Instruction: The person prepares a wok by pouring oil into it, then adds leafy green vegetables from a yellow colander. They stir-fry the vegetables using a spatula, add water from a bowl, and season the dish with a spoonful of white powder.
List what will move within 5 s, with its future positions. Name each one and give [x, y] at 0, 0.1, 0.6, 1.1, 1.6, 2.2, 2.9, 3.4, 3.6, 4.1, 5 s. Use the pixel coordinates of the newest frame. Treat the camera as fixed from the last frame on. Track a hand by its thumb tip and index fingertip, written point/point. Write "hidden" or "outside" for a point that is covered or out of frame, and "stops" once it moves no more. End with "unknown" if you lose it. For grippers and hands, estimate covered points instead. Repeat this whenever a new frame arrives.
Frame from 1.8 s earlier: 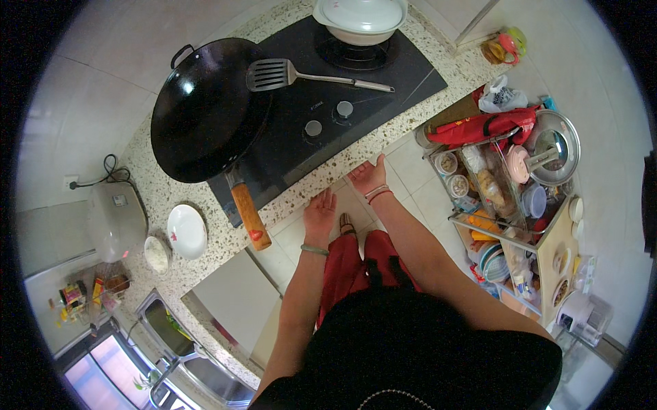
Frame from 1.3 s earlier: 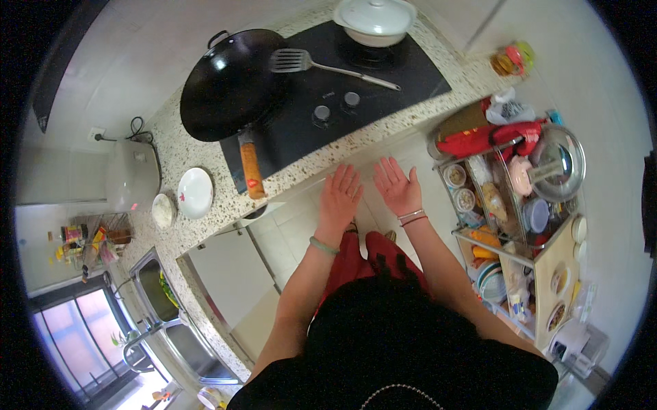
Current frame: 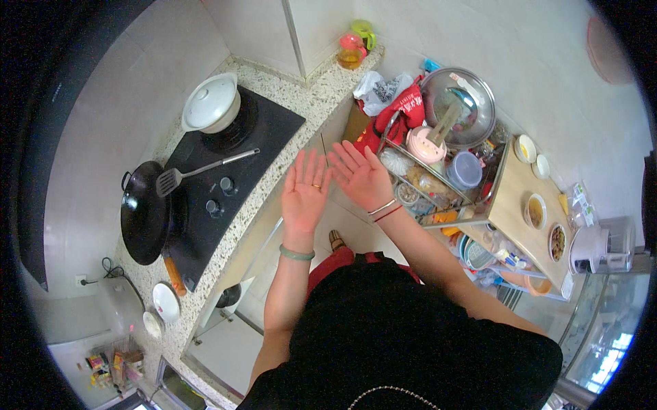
left hand: [291, 169]/[303, 150] [295, 155]/[306, 137] [260, 147]/[268, 131] [254, 169]/[258, 152] [246, 192]/[248, 188] [223, 191]/[231, 172] [210, 195]/[215, 171] unknown
right hand: [367, 148]/[344, 142] [369, 134]/[346, 128] [323, 118]/[300, 118] [320, 121]/[295, 125] [297, 139]/[276, 145] [283, 132]/[260, 142] [269, 134]/[245, 145] [271, 133]/[248, 143] [271, 133]/[248, 143] [276, 131]/[253, 142] [323, 110]/[296, 112]

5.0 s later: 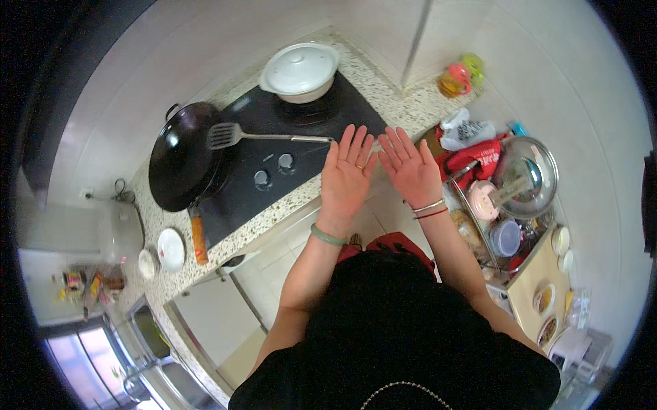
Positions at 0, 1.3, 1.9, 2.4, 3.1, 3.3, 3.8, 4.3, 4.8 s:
left hand: [335, 142]/[352, 127] [471, 97]/[478, 95] [473, 81]/[473, 85] [476, 79]/[480, 81] [473, 81]/[474, 82] [476, 80]/[476, 81] [503, 64]/[500, 64] [503, 63]/[501, 64] [500, 69]/[499, 71]
right hand: [426, 140]/[398, 128] [510, 118]/[498, 107] [495, 97]/[484, 91] [478, 79]/[473, 83] [470, 77]/[465, 86] [471, 77]/[465, 86] [518, 58]/[503, 65] stops

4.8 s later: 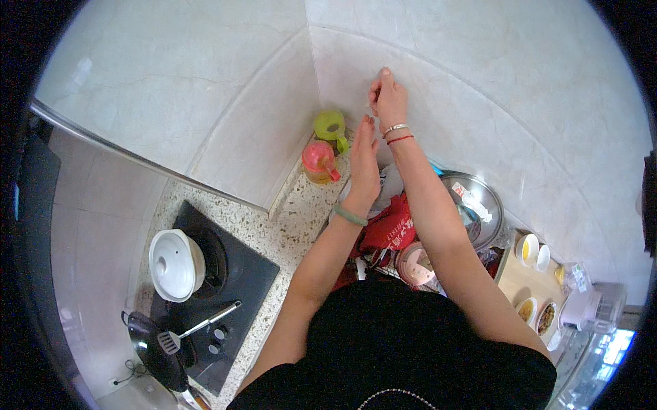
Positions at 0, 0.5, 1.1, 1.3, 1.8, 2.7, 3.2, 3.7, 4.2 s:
oil jug with green lid: [330, 128] [330, 128] [330, 128] [330, 128] [338, 131] [375, 190] [348, 284] [276, 364] [229, 403]
left hand: [364, 127]/[369, 118] [365, 141]/[366, 133] [358, 156]/[349, 148] [358, 158]/[348, 148] [350, 157]/[342, 152] [336, 197]/[339, 178] [311, 286]/[312, 256] [252, 375]/[246, 343] unknown
right hand: [389, 75]/[372, 99] [381, 115]/[373, 119] [342, 146]/[349, 145] [334, 145]/[343, 147] [346, 143]/[345, 147] [391, 193]/[389, 205] [368, 279]/[372, 287] [297, 355]/[306, 357] [240, 398]/[254, 399]

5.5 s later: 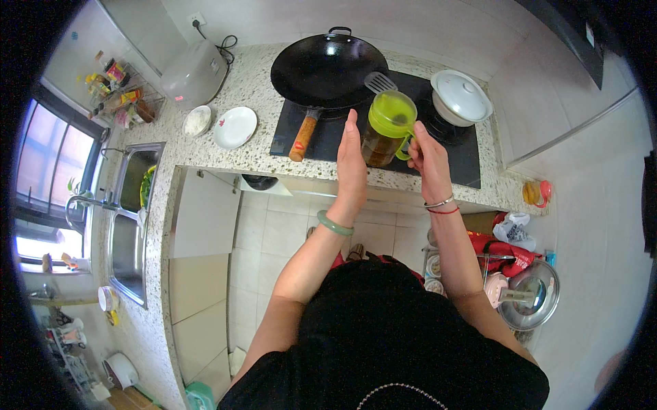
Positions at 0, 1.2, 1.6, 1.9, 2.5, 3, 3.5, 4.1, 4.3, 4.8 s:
oil jug with green lid: [388, 127] [369, 96] [370, 94] [369, 93] [362, 88] [360, 85] [349, 81] [349, 66] [362, 60] [377, 79]
left hand: [350, 122]/[353, 112] [334, 88]/[346, 84] stops
right hand: [420, 125]/[417, 151] [399, 93]/[395, 120] [399, 91]/[394, 118] [398, 89]/[396, 113] [391, 74]/[393, 98] [361, 54]/[379, 74] [331, 54]/[358, 69] [328, 41]/[350, 49] [342, 34]/[363, 43] [358, 52]/[382, 63]

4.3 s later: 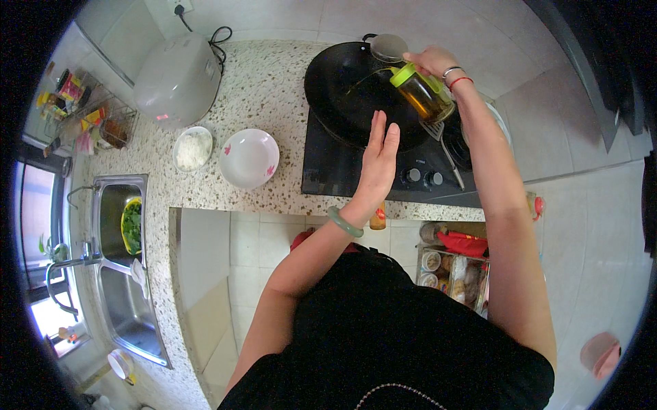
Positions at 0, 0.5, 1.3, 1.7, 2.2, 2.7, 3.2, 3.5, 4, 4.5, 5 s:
oil jug with green lid: [421, 93] [441, 124] [405, 80] [440, 91] [429, 111] [439, 103] [491, 161] [506, 197] [525, 234] [544, 263] [553, 254]
right hand: [402, 56]/[423, 72] [426, 88]/[447, 106] [387, 45]/[409, 62] [425, 54]/[447, 73] [442, 76]/[453, 102] [483, 111]/[465, 124] [516, 178]/[492, 181] [521, 209]/[500, 214] [531, 243]/[515, 244] [541, 273]/[528, 270] [548, 267]/[539, 263]

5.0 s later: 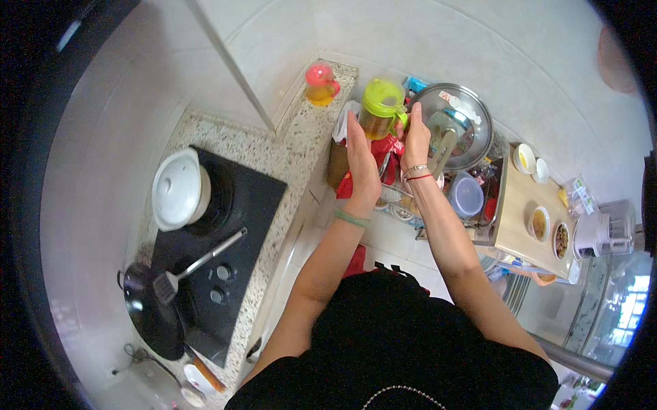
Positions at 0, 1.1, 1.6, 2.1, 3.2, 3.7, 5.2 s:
oil jug with green lid: [381, 108] [333, 58] stops
slotted metal spatula: [191, 269] [191, 269] [191, 269] [191, 269] [189, 270] [175, 321] [159, 361]
left hand: [354, 123]/[352, 113] [345, 80]/[348, 77] [347, 80]/[350, 77] [304, 152]/[311, 136] [225, 260]/[227, 246] [212, 340]/[212, 327] [189, 356]/[193, 355]
right hand: [419, 104]/[402, 123] [354, 60]/[349, 75] [369, 57]/[357, 63] [358, 113]/[331, 118] [241, 239]/[230, 235] [230, 296]/[226, 288] [213, 341]/[216, 337]

